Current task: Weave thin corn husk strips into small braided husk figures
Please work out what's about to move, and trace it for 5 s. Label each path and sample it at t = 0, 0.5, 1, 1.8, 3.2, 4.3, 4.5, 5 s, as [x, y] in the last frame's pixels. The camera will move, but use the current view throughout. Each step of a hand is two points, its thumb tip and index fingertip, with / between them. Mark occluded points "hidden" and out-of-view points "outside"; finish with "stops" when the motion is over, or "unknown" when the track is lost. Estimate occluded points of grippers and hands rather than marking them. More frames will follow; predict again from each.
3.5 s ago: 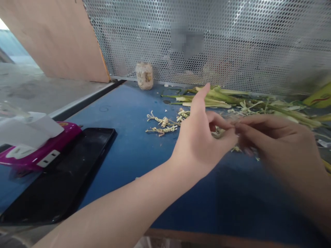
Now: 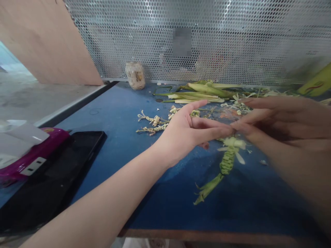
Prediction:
green braided corn husk figure: [227, 163] [239, 167] [238, 169] [240, 170] [224, 148] [220, 150] [226, 150] [223, 149]
left hand: [234, 131]/[210, 100] [234, 133]/[209, 98] [234, 132]/[215, 101] [236, 135]/[217, 102] [209, 124]/[216, 73] [226, 131]/[218, 89] [220, 130]/[217, 89] [202, 128]/[202, 96]
right hand: [238, 124]/[241, 102] [237, 123]/[243, 105] [241, 126]/[245, 106] [239, 127]/[244, 109] [233, 125]/[231, 104] [229, 126]/[222, 106] [228, 127]/[221, 108] [218, 133]/[211, 116]

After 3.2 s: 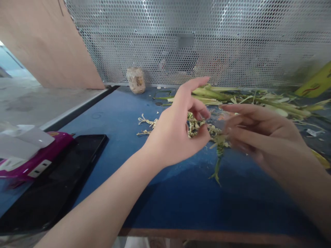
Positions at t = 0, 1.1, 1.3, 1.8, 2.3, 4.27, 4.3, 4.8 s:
left hand: [206, 128]/[211, 81] [222, 134]/[214, 95] [216, 132]/[213, 95] [200, 131]/[199, 101] [208, 130]/[207, 114] [220, 139]/[245, 116] [221, 138]/[241, 126] [222, 138]/[238, 133]
right hand: [228, 128]/[226, 109] [224, 129]/[218, 111] [223, 130]/[217, 112] [215, 136]/[208, 119] [220, 128]/[212, 117] [227, 141]/[223, 123] [227, 140]/[225, 124] [230, 138]/[227, 124]

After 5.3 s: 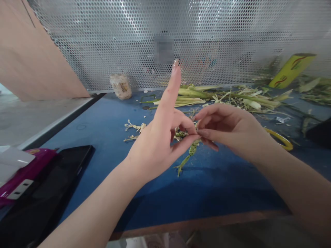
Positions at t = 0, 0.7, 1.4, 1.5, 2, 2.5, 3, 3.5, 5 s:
green braided corn husk figure: [192, 149] [190, 153] [190, 152] [190, 152] [196, 149] [194, 154] [201, 149] [197, 149] [192, 146]
left hand: [197, 134]/[202, 123] [192, 127]/[161, 66] [199, 134]/[161, 64] [198, 136]/[165, 68] [189, 131]/[171, 77] [191, 131]/[171, 93] [189, 128]/[172, 92] [194, 135]/[178, 92] [187, 131]/[205, 128]
right hand: [201, 132]/[198, 121] [196, 140]/[195, 134] [197, 135]/[195, 133] [198, 134]/[195, 132] [197, 130]/[198, 131] [200, 132]/[200, 134] [201, 128]/[201, 129] [199, 130]/[200, 131] [197, 131]/[198, 132]

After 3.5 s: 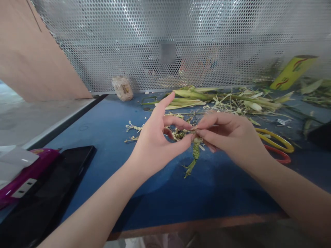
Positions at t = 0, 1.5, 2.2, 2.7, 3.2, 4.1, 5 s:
green braided corn husk figure: [196, 150] [192, 148] [192, 134] [194, 142] [193, 144] [188, 140] [186, 143]
left hand: [194, 136]/[178, 94] [187, 132]/[204, 129] [183, 130]/[194, 83] [188, 138]/[202, 113] [188, 138]/[200, 126] [187, 135]/[219, 115] [185, 135]/[213, 112]
right hand: [198, 131]/[199, 133] [196, 133]/[198, 133] [192, 133]/[195, 134] [195, 139]/[196, 139] [193, 141]/[194, 141] [200, 137]/[206, 138] [199, 135]/[198, 137]

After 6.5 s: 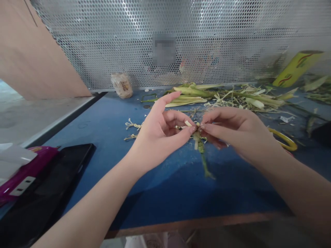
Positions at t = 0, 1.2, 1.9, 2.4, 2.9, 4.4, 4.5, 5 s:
green braided corn husk figure: [201, 147] [191, 152] [192, 152] [192, 161] [196, 145] [196, 132] [192, 133] [192, 131]
left hand: [193, 129]/[188, 95] [190, 135]/[210, 123] [192, 138]/[216, 93] [195, 140]/[226, 107] [198, 138]/[188, 93] [200, 136]/[194, 97] [198, 137]/[194, 97] [198, 135]/[188, 103]
right hand: [203, 127]/[203, 130] [199, 130]/[200, 131] [200, 128]/[200, 131] [198, 132]/[200, 133] [203, 124]/[204, 129] [204, 125]/[205, 127] stops

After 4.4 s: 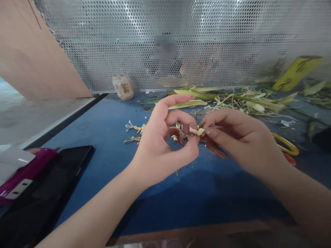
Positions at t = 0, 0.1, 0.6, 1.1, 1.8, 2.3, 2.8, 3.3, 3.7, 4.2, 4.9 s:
green braided corn husk figure: [197, 136] [193, 138] [194, 135] [197, 136] [203, 139] [201, 142] [200, 152] [198, 150] [196, 151] [202, 149] [196, 151]
left hand: [201, 140]/[195, 101] [199, 142]/[195, 102] [199, 140]/[190, 107] [203, 142]/[193, 107] [204, 148]/[199, 109] [205, 142]/[195, 110] [201, 138]/[196, 110] [204, 140]/[197, 107] [201, 132]/[192, 105] [199, 126]/[191, 104] [200, 128]/[190, 105]
right hand: [206, 130]/[206, 132] [206, 129]/[206, 131] [208, 128]/[210, 132] [209, 127]/[215, 134] [210, 129]/[211, 136] [211, 129]/[210, 134] [208, 129]/[210, 135] [208, 127]/[209, 132] [212, 126]/[199, 120] [210, 124]/[209, 126] [207, 129]/[207, 126]

